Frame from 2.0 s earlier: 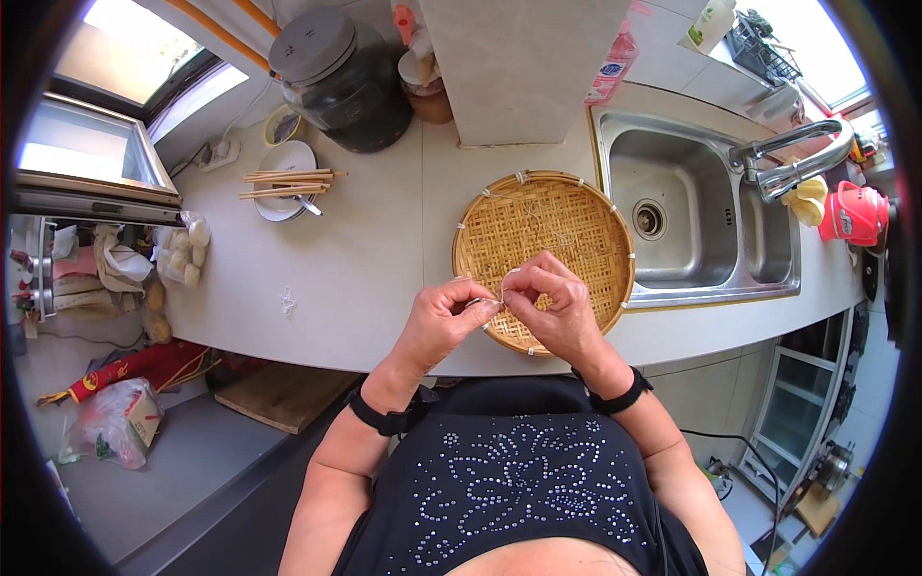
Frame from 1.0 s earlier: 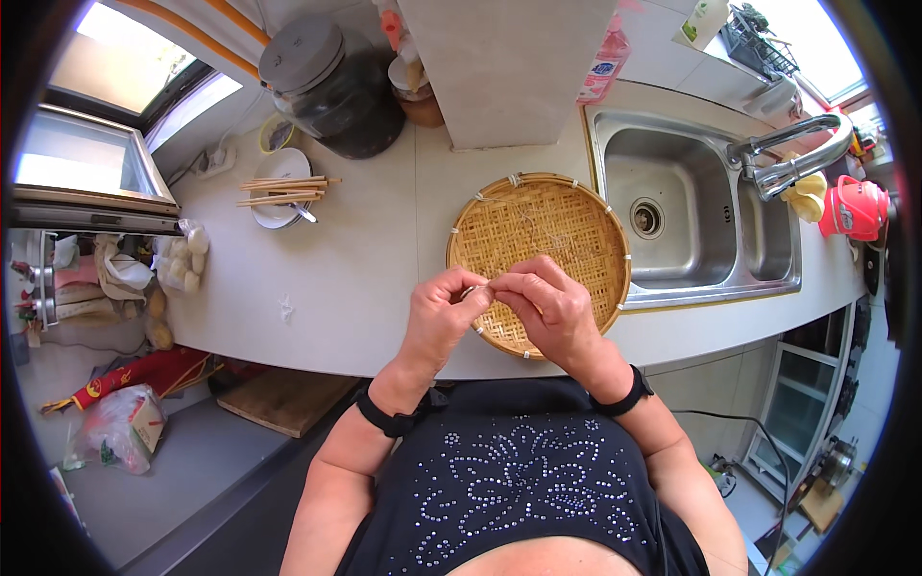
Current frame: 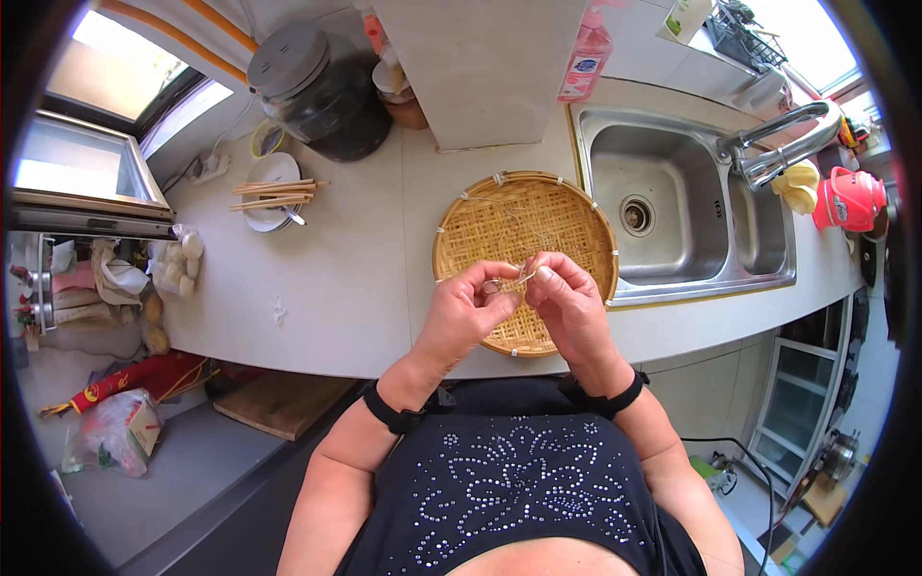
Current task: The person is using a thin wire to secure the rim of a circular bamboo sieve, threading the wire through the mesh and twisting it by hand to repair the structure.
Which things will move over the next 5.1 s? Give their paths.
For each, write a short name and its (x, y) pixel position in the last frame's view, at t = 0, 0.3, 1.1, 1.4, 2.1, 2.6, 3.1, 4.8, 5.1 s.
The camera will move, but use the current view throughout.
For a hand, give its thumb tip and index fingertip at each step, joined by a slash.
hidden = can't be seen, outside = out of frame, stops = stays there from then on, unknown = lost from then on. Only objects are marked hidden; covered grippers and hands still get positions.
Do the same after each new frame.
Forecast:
round woven bamboo sieve: (526, 245) (526, 245) (526, 245) (526, 245) (526, 245) (532, 258) (542, 255) (615, 256) (643, 292)
thin wire with white thread: (520, 276) (521, 286) (548, 304) (634, 256) (550, 228) (531, 255) (536, 255) (562, 261) (581, 190)
left hand: (517, 291)/(521, 283) (513, 286)/(510, 284) (538, 296)/(543, 290) (485, 200)/(480, 197) (488, 235)/(480, 203) (478, 204)/(466, 205) (479, 196)/(464, 198) (524, 201)/(531, 174) (574, 254)/(592, 231)
right hand: (542, 269)/(534, 268) (537, 276)/(536, 281) (562, 320)/(563, 317) (627, 280)/(617, 284) (584, 303)/(572, 303) (563, 304)/(558, 307) (572, 311)/(566, 314) (592, 330)/(582, 320) (613, 313)/(607, 298)

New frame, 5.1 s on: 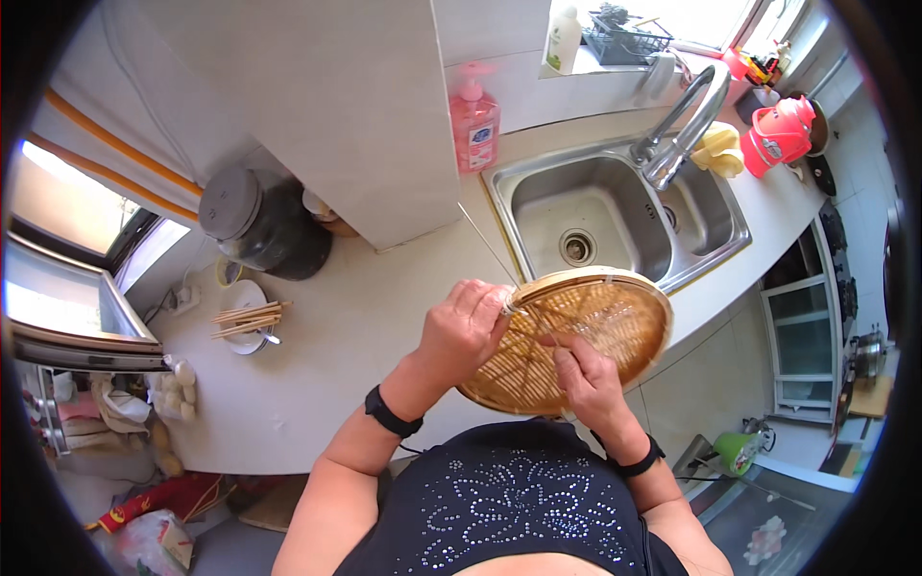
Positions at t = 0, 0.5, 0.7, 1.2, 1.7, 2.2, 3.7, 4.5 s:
round woven bamboo sieve: (568, 331) (551, 355) (524, 352) (529, 350) (542, 373) (533, 370) (511, 350) (525, 372)
thin wire with white thread: (497, 259) (524, 239) (530, 325) (552, 206) (548, 227) (576, 236) (680, 278) (575, 141)
left hand: (505, 317)/(511, 294) (513, 300)/(520, 282) (506, 297)/(513, 281) (531, 278)/(540, 260) (557, 293)/(566, 274) (566, 293)/(565, 281) (511, 247)/(517, 244) (544, 272)/(543, 259)
right hand: (557, 354)/(548, 343) (544, 321)/(526, 312) (531, 356)/(519, 344) (596, 262)/(580, 278) (569, 252)/(566, 268) (577, 250)/(578, 258) (704, 297)/(703, 282) (569, 43)/(542, 57)

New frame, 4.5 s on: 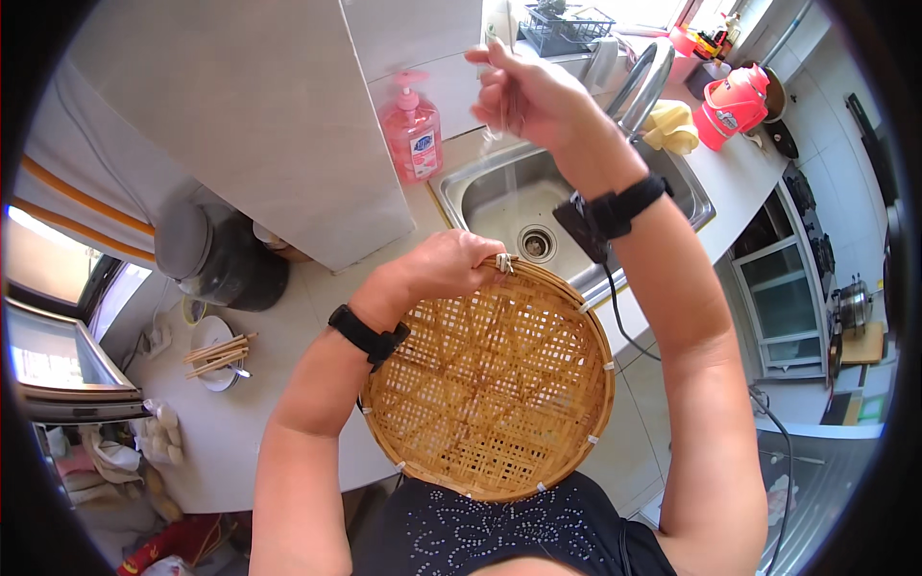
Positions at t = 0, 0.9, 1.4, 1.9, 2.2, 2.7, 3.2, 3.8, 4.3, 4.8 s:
round woven bamboo sieve: (488, 379) (501, 377) (502, 394) (499, 362) (506, 355) (504, 371) (499, 371) stops
thin wire with white thread: (510, 137) (562, 342) (498, 401) (476, 365) (460, 399) (494, 393) (491, 375) (490, 372) stops
left hand: (495, 274)/(493, 261) (490, 305)/(490, 300) (505, 319)/(502, 302) (442, 305)/(431, 298) (445, 297)/(448, 286) (456, 331)/(455, 315) (445, 338)/(443, 316) (447, 333)/(442, 316) (442, 330)/(432, 324) (444, 328)/(434, 323)
right hand: (493, 37)/(468, 55) (575, 194)/(536, 208) (502, 298)/(480, 316) (511, 435)/(497, 444) (472, 461)/(463, 463) (531, 435)/(520, 445) (534, 419)/(522, 417) (534, 415)/(524, 415) (530, 411)/(520, 411) (533, 407)/(523, 408)

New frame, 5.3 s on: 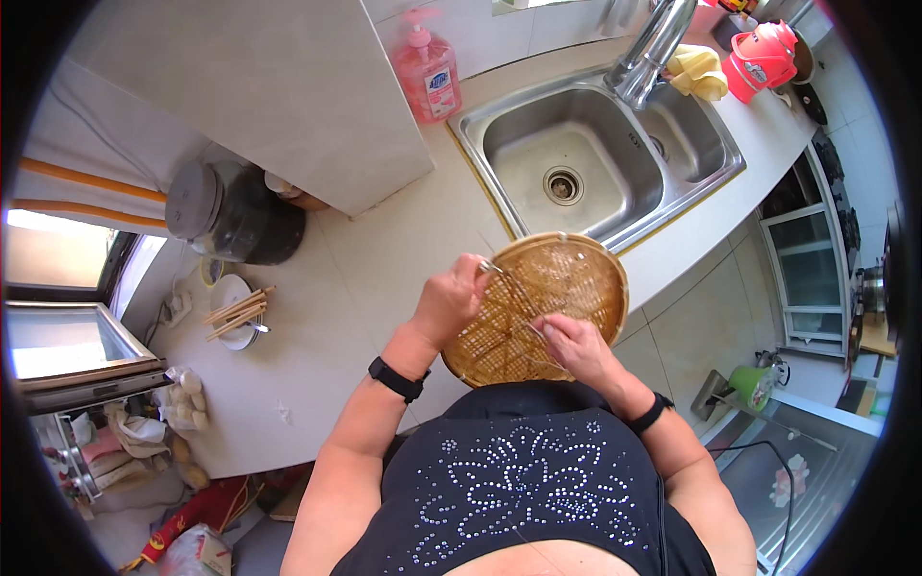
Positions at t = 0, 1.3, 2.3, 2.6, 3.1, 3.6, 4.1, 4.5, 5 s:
round woven bamboo sieve: (534, 310) (529, 290) (548, 314) (496, 306) (524, 317) (509, 321) (530, 326) (528, 336) (526, 334)
thin wire with white thread: (513, 294) (508, 257) (582, 56) (656, 262) (649, 208) (629, 125) (515, 88) (516, 177) (724, 339)
left hand: (488, 275)/(480, 265) (472, 222)/(472, 209) (498, 232)/(502, 221) (436, 219)/(437, 212) (478, 219)/(481, 213) (455, 230)/(456, 222) (503, 234)/(503, 215) (510, 243)/(503, 231) (489, 242)/(478, 239)
right hand: (545, 327)/(535, 329) (611, 184)/(608, 179) (585, 101)/(580, 113) (668, 275)/(679, 286) (618, 193)/(591, 193) (573, 91)/(555, 87) outside outside/(493, 15) (703, 299)/(672, 316)

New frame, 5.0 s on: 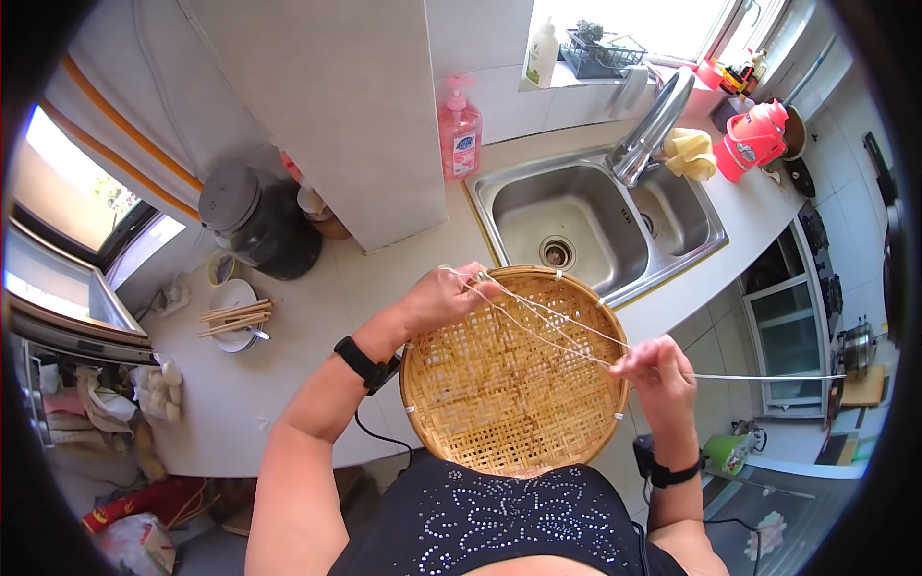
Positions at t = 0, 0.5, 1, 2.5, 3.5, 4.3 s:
round woven bamboo sieve: (514, 373) (518, 363) (518, 363) (522, 347) (513, 340) (507, 375)
thin wire with white thread: (691, 376) (646, 431) (543, 342) (514, 337) (493, 209) (521, 229)
left hand: (492, 288)/(481, 285) (466, 284)/(459, 284) (456, 287)/(446, 288) (455, 281)/(447, 276) (483, 275)/(491, 249) (487, 304)/(513, 279)
right hand: (673, 342)/(646, 357) (680, 443)/(689, 446) (603, 425)/(594, 426) (563, 412)/(554, 416) (627, 278)/(628, 261) (632, 261)/(629, 260)

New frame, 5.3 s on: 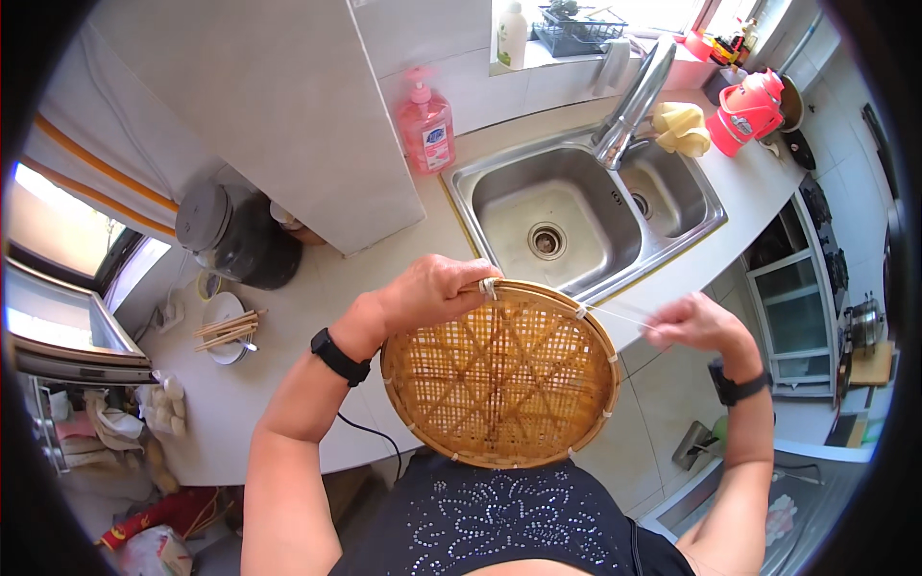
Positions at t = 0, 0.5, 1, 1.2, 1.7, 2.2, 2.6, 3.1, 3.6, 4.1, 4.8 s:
round woven bamboo sieve: (500, 374) (483, 364) (476, 362) (490, 366) (495, 382) (480, 368) (480, 371) (457, 357) (469, 338) stops
thin wire with white thread: (622, 317) (710, 303) (740, 354) (733, 346) (583, 315) (426, 128) (467, 277) (555, 338) (464, 334) stops
left hand: (480, 296)/(494, 280) (456, 299)/(467, 273) (453, 277)/(452, 274) (474, 284)/(471, 276) (493, 325)/(465, 303) (488, 299)/(462, 285) (476, 293)/(467, 282) (423, 284)/(426, 264) (425, 270)/(424, 249) (421, 278)/(421, 256) (424, 279)/(422, 256)
right hand: (652, 336)/(652, 335) (870, 331)/(865, 328) (870, 399)/(871, 389) (848, 312)/(844, 290) (547, 280)/(556, 297) (463, 207)/(479, 238) (462, 236)/(460, 263) (593, 349)/(596, 363) (512, 373)/(495, 384) stops

